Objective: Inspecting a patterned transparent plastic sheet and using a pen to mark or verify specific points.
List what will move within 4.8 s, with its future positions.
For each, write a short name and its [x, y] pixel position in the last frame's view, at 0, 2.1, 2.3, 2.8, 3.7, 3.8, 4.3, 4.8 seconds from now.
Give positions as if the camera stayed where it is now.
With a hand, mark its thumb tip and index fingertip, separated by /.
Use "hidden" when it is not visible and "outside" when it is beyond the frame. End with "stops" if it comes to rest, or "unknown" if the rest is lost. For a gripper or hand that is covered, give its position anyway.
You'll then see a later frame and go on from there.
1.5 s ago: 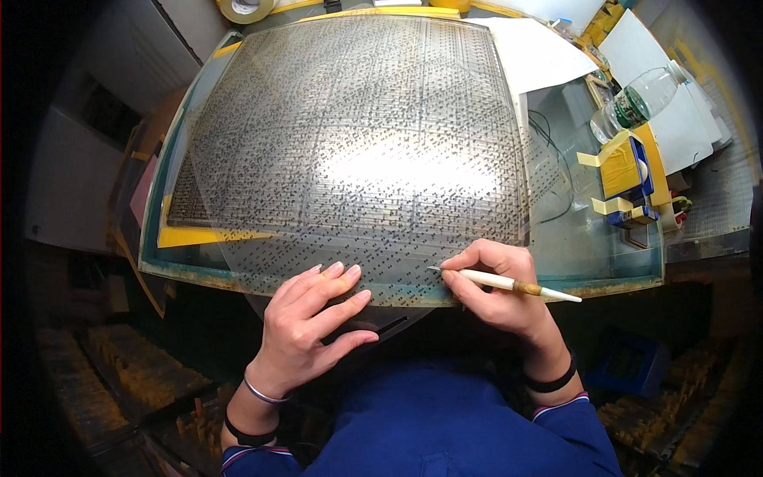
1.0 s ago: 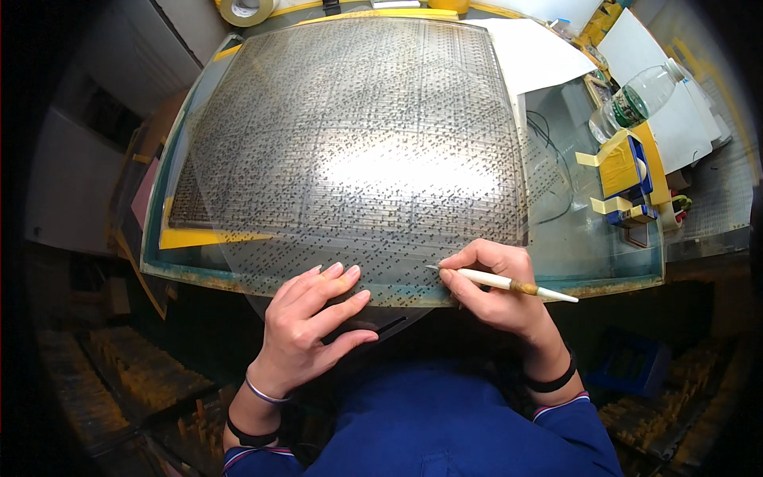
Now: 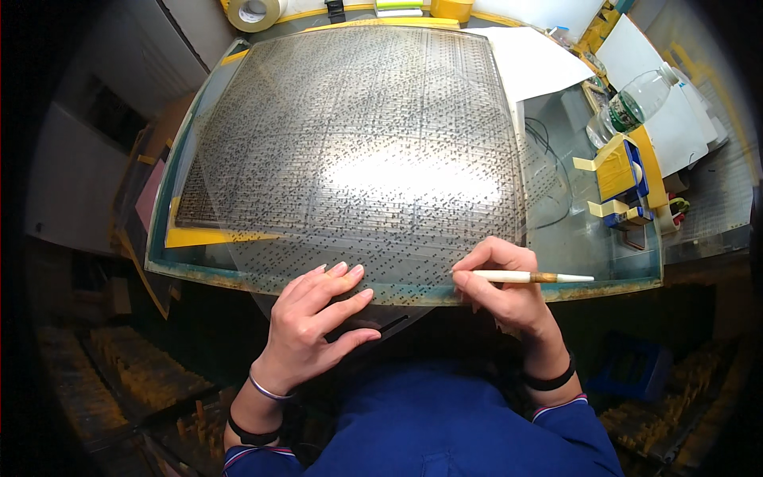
white pen-like craft knife: [520, 277] [436, 320] [439, 318] [440, 316] [441, 316] [441, 315] [431, 314] [437, 317]
patterned transparent plastic sheet: [362, 180] [331, 182] [329, 179] [332, 175] [333, 171] [333, 170] [346, 175] [347, 180]
left hand: [373, 336]/[367, 294] [350, 303]/[337, 277] [351, 303]/[336, 276] [355, 301]/[338, 276] [356, 304]/[336, 284] [356, 305]/[336, 285] [374, 354]/[366, 330] [341, 435]/[346, 415]
right hand: [458, 276]/[457, 272] [405, 298]/[399, 290] [410, 297]/[404, 289] [412, 296]/[403, 286] [415, 297]/[406, 287] [416, 298]/[405, 288] [412, 295]/[405, 286] [417, 296]/[411, 289]

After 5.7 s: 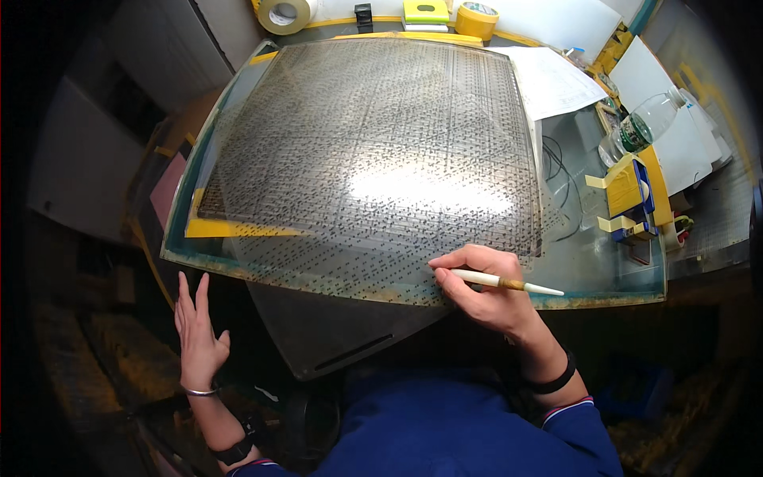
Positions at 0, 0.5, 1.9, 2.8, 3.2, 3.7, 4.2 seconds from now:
white pen-like craft knife: [496, 281] [489, 284] [487, 285] [498, 283] [480, 289] [423, 369] [527, 342]
left hand: [221, 332]/[205, 278] [235, 306]/[221, 257] [234, 310]/[220, 259] [245, 313]/[236, 295] [272, 317]/[282, 329] [294, 306]/[306, 319] [282, 299]/[291, 287]
right hand: [440, 272]/[437, 263] [437, 275]/[438, 268] [437, 276]/[438, 271] [445, 280]/[446, 272] [451, 254]/[450, 232] [384, 371]/[372, 349] [489, 335]/[467, 341]

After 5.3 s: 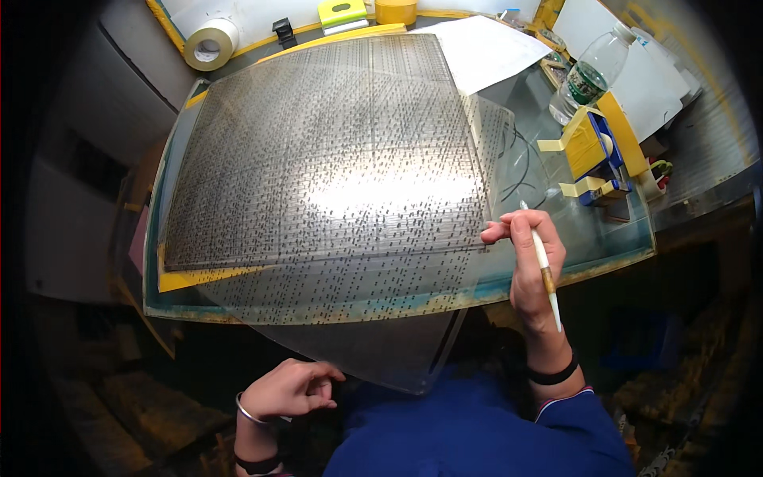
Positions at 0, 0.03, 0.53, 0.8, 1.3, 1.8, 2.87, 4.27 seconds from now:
white pen-like craft knife: [544, 265] [543, 265] [546, 263] [548, 264] [548, 264] [552, 284] [476, 294] [505, 272]
patterned transparent plastic sheet: [346, 193] [344, 194] [335, 197] [335, 197] [328, 191] [322, 179] [309, 179] [309, 179]
left hand: [338, 407]/[340, 384] [342, 404]/[343, 382] [362, 388]/[370, 362] [361, 378]/[365, 360] [332, 340]/[346, 340] [358, 341]/[355, 354] unknown
right hand: [519, 220]/[503, 218] [519, 220]/[502, 219] [521, 218]/[505, 218] [522, 217]/[507, 218] [524, 217]/[509, 217] [521, 231]/[497, 213] [429, 294]/[426, 288] [451, 272]/[449, 266]

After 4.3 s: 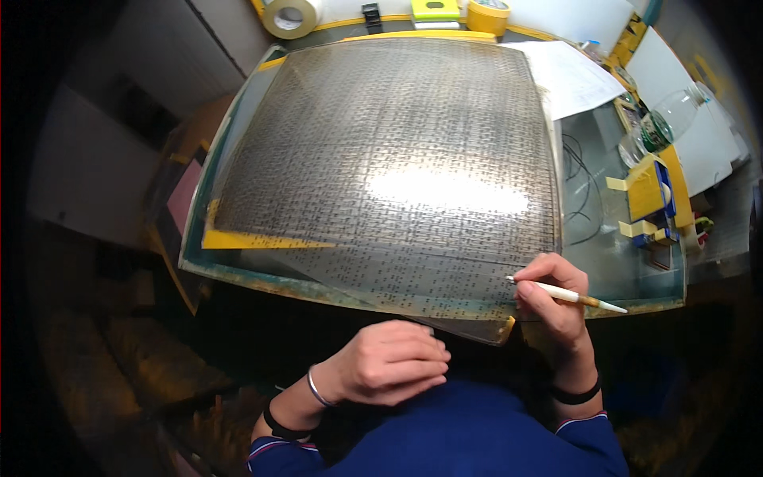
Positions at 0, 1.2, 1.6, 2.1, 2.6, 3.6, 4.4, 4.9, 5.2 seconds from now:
white pen-like craft knife: [566, 295] [557, 294] [561, 288] [569, 281] [569, 276] [568, 298] [549, 323] [544, 306] [543, 302]
patterned transparent plastic sheet: [393, 172] [393, 172] [401, 163] [404, 170] [404, 174] [405, 173] [412, 182] [407, 187] [407, 187]
left hand: [437, 370]/[439, 362] [297, 251]/[283, 226] [275, 213]/[243, 186] [278, 201]/[246, 183] [285, 201]/[250, 183] [278, 210]/[246, 188] [281, 217]/[249, 190] unknown
right hand: [519, 285]/[518, 279] [510, 281]/[507, 276] [519, 268]/[512, 261] [555, 237]/[538, 223] [551, 232]/[533, 223] [544, 250]/[530, 239] [510, 287]/[508, 276] [500, 288]/[501, 275] [499, 284]/[500, 276]

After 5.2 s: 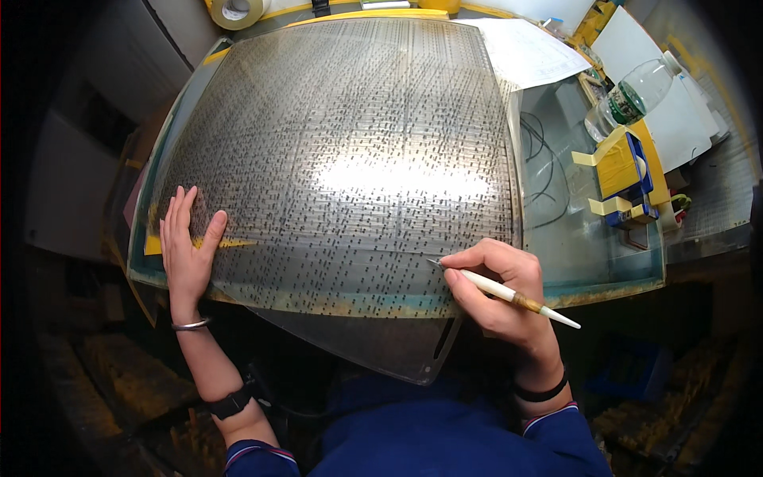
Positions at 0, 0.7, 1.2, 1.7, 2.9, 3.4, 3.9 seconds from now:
right hand: [452, 274]/[451, 266] [450, 280]/[449, 271] [453, 279]/[451, 273] [452, 286]/[450, 280] [452, 292]/[451, 288] [452, 276]/[454, 271] [453, 291]/[454, 286]

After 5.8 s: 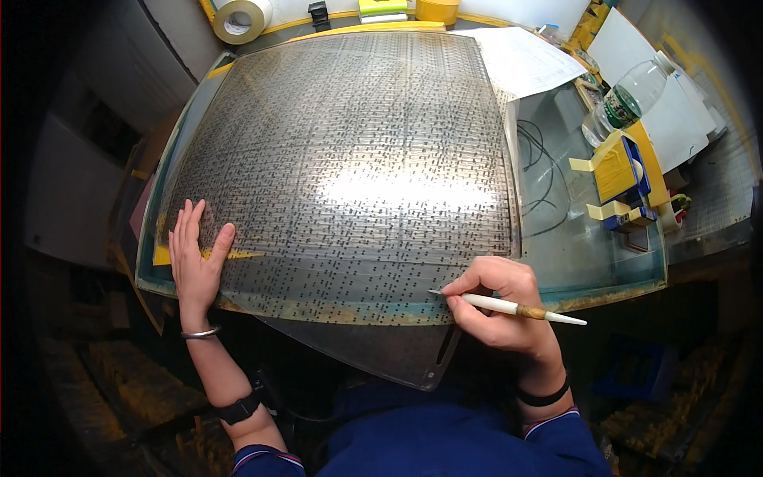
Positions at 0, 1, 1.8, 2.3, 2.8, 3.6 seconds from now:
white pen-like craft knife: [509, 308] [508, 307] [505, 308] [507, 303] [485, 310] [475, 305]
patterned transparent plastic sheet: [341, 182] [341, 182] [341, 182] [338, 184] [331, 181] [319, 178]
right hand: [456, 302]/[455, 296] [455, 299]/[455, 297] [451, 300]/[450, 294] [453, 289]/[455, 279] [429, 304]/[423, 291] [419, 300]/[417, 292]

